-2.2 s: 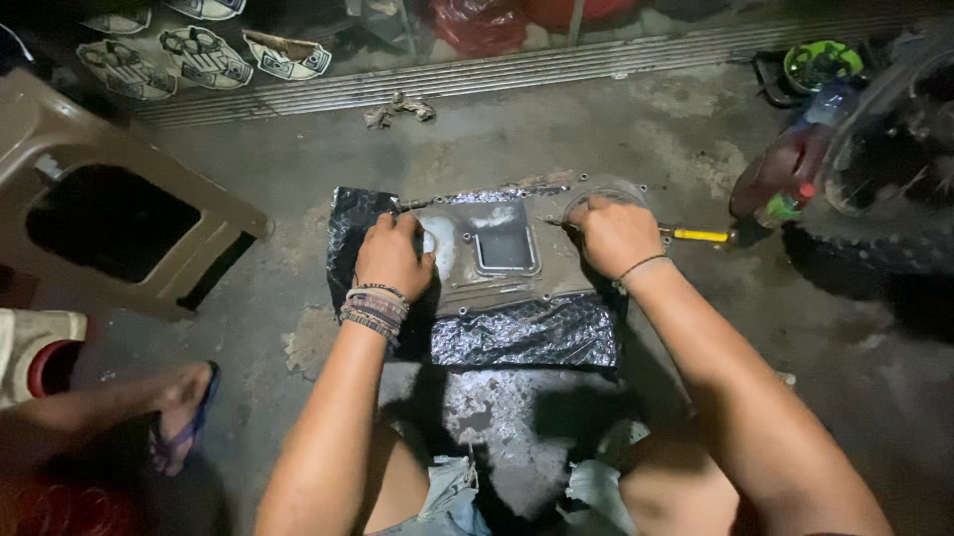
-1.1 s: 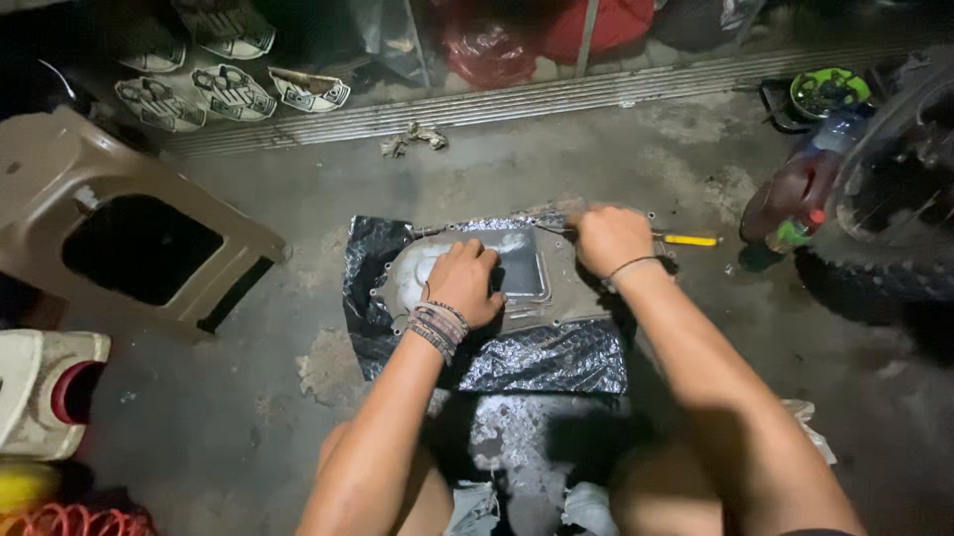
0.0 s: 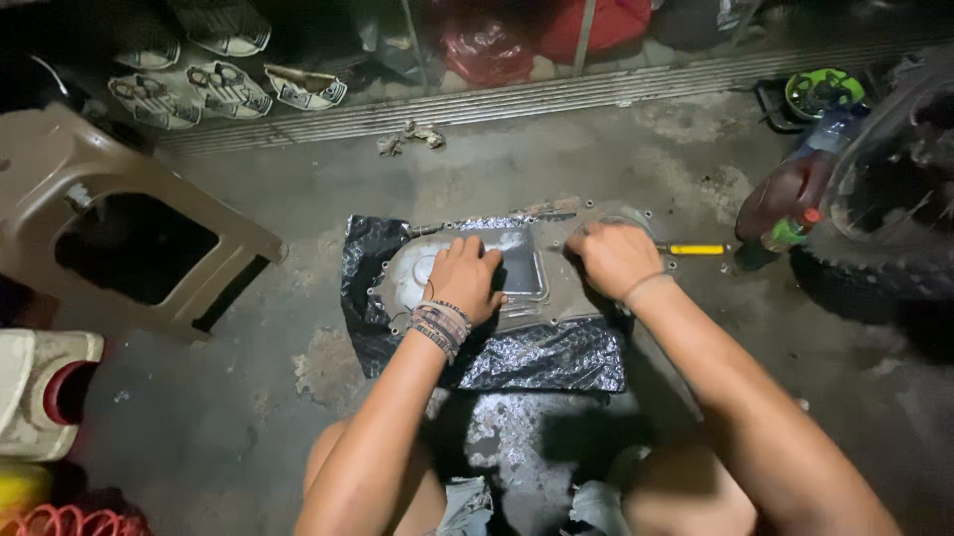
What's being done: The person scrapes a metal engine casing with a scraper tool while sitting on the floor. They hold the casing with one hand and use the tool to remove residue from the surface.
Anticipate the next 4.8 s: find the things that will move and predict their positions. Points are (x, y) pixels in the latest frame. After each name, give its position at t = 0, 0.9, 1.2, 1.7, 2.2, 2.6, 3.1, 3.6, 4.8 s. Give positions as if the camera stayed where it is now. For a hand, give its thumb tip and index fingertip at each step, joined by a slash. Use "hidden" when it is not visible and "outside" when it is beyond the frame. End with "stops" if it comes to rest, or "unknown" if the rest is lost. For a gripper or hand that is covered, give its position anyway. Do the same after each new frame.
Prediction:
long yellow-handled screwdriver: (634, 249) (621, 270) (612, 275) (615, 281) (607, 274) (611, 277) (602, 277) (620, 282) (609, 282)
right hand: (590, 251)/(576, 253) (572, 261)/(558, 252) (572, 258)/(564, 260) (576, 254)/(573, 266) (568, 252)/(557, 251) (568, 255)/(561, 256) (569, 259)/(557, 251) (576, 256)/(568, 263) (571, 263)/(563, 258)

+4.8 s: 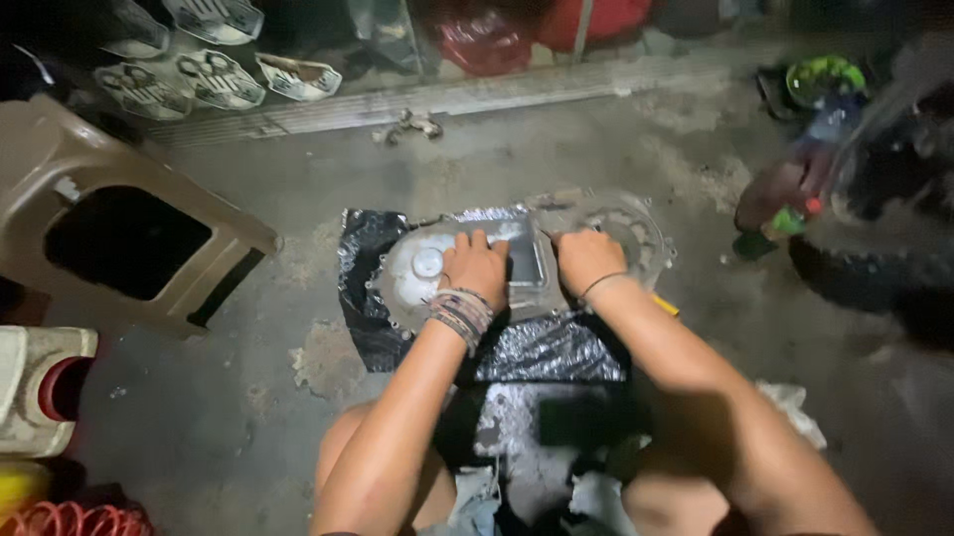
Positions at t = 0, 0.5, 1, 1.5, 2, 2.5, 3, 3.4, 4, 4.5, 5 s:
grey metal engine casing: (519, 264) (526, 262) (528, 271) (162, 486) (162, 486) (162, 486) (162, 486) (162, 486) (537, 290) (527, 274) (522, 271)
long yellow-handled screwdriver: (608, 272) (661, 294) (646, 293) (693, 317) (629, 420) outside outside outside hidden hidden hidden
scraper knife with dark blade: hidden hidden hidden hidden hidden hidden hidden (732, 468) (667, 309) (648, 295) (632, 275)
left hand: (500, 279)/(498, 256) (496, 287)/(495, 257) (507, 288)/(499, 255) (569, 326)/(564, 307) (531, 390)/(524, 379) (542, 429)/(538, 405) (588, 499)/(588, 476) (609, 443)/(616, 430) (557, 295)/(554, 270) (539, 290)/(533, 278) (526, 291)/(522, 287)
right hand: (568, 252)/(560, 248) (599, 289)/(582, 283) (602, 275)/(573, 262) (658, 284)/(641, 279) (608, 387)/(598, 375) (619, 401)/(617, 390) outside/(646, 519) (711, 488)/(735, 474) (669, 331)/(678, 296) (656, 321)/(639, 280) (636, 298)/(621, 266)

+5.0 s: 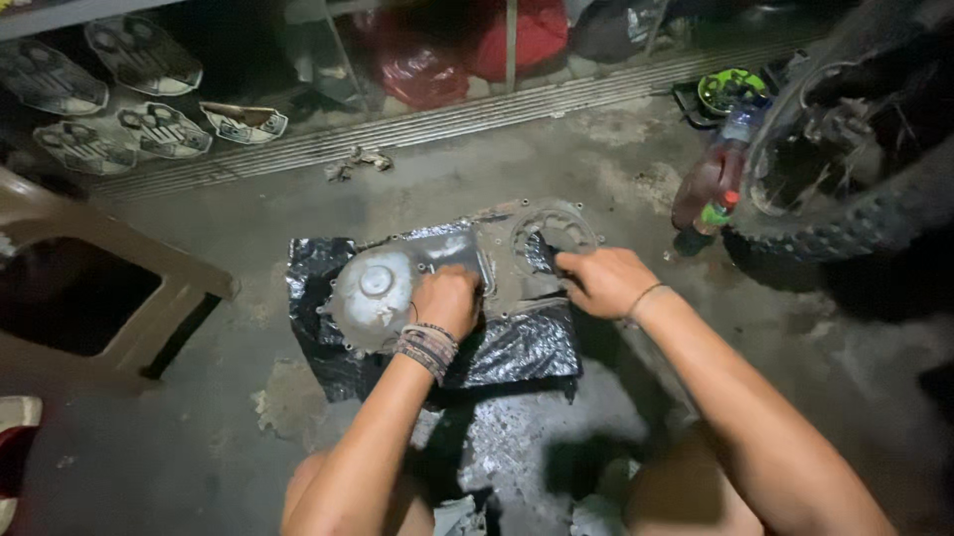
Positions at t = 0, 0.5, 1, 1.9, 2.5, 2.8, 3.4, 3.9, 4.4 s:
scraper knife with dark blade: (569, 272) (565, 282) (566, 286) (550, 296) (551, 298) (551, 293) (558, 291) (558, 290) (548, 283)
right hand: (574, 293)/(559, 265) (564, 302)/(550, 272) (571, 296)/(558, 268) (556, 303)/(542, 285) (555, 307)/(541, 286) (553, 303)/(539, 281) (559, 302)/(544, 282) stops

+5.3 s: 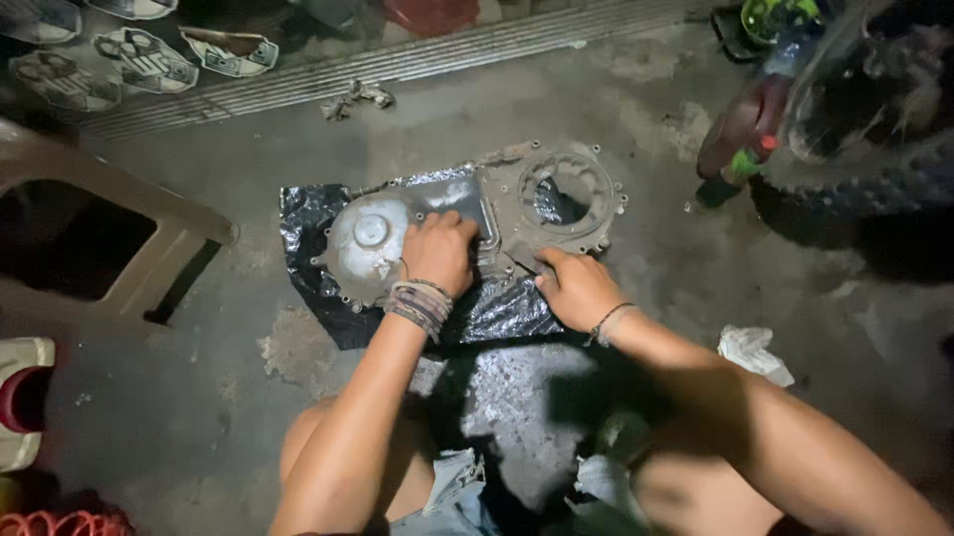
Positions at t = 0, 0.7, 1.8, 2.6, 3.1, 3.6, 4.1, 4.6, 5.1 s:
scraper knife with dark blade: (546, 274) (533, 268) (520, 252) (527, 230) (527, 260) (529, 229) (531, 215) (522, 176) (503, 168)
right hand: (541, 274)/(536, 258) (531, 251)/(520, 243) (519, 243)/(510, 236) (526, 224)/(524, 217) (529, 248)/(523, 245) (523, 229)/(522, 224) (522, 211)/(524, 214) (520, 187)/(524, 169) (495, 177)/(508, 165)

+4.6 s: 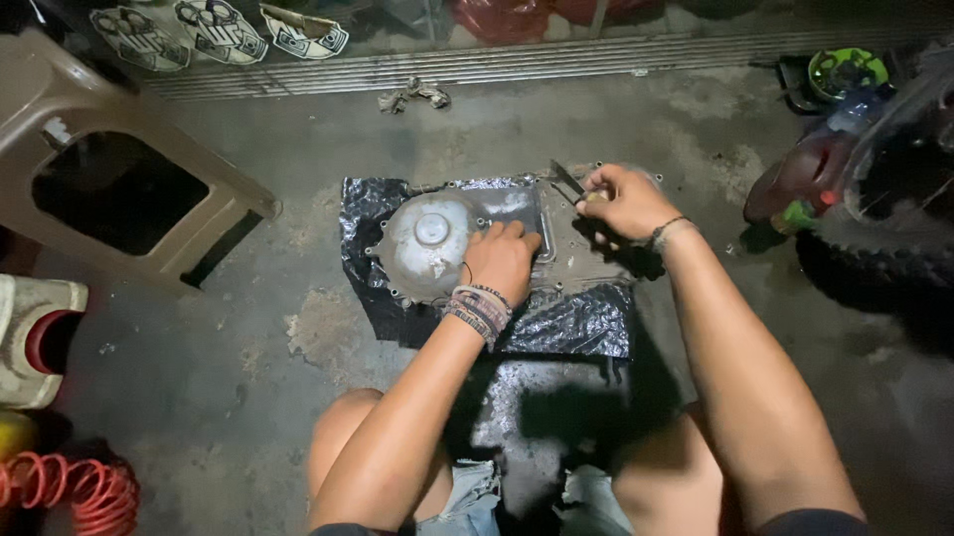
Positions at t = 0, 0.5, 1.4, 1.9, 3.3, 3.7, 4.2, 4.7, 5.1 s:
scraper knife with dark blade: (587, 197) (570, 185) (579, 210) (595, 239) (609, 261) (607, 262) (613, 281) (626, 268) (642, 271)
right hand: (584, 206)/(589, 189) (561, 194)/(574, 183) (577, 215)/(574, 204) (597, 242)/(589, 235) (604, 269)/(601, 253) (610, 268)/(604, 254) (617, 287)/(608, 275) (633, 280)/(625, 266) (645, 270)/(643, 267)

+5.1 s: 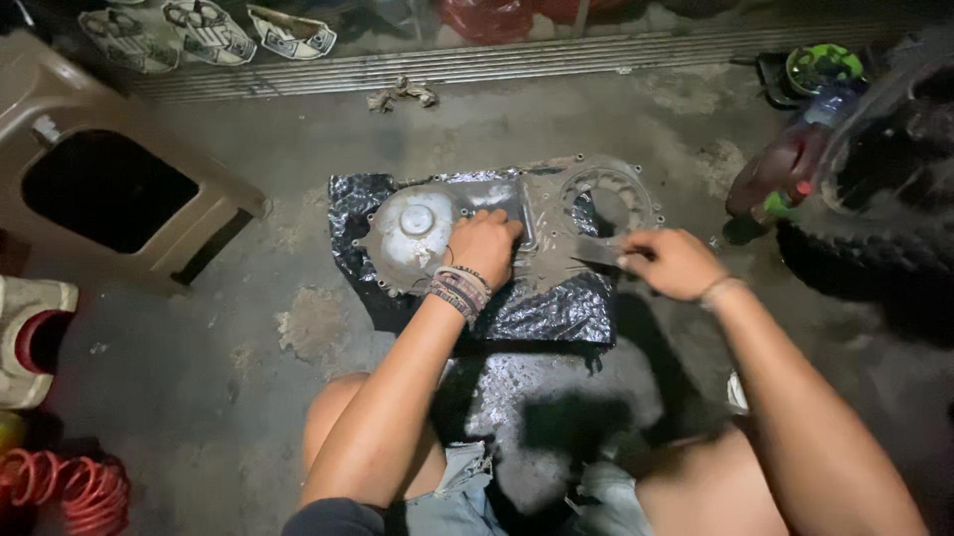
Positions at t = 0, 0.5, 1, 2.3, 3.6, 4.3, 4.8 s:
scraper knife with dark blade: (620, 258) (626, 254) (635, 254) (625, 269) (602, 265) (627, 273) (602, 277)
right hand: (622, 257)/(621, 254) (629, 257)/(638, 246) (648, 267)/(656, 250) (628, 276)/(627, 261) (604, 270)/(602, 253) (632, 285)/(634, 262) (605, 287)/(606, 273)

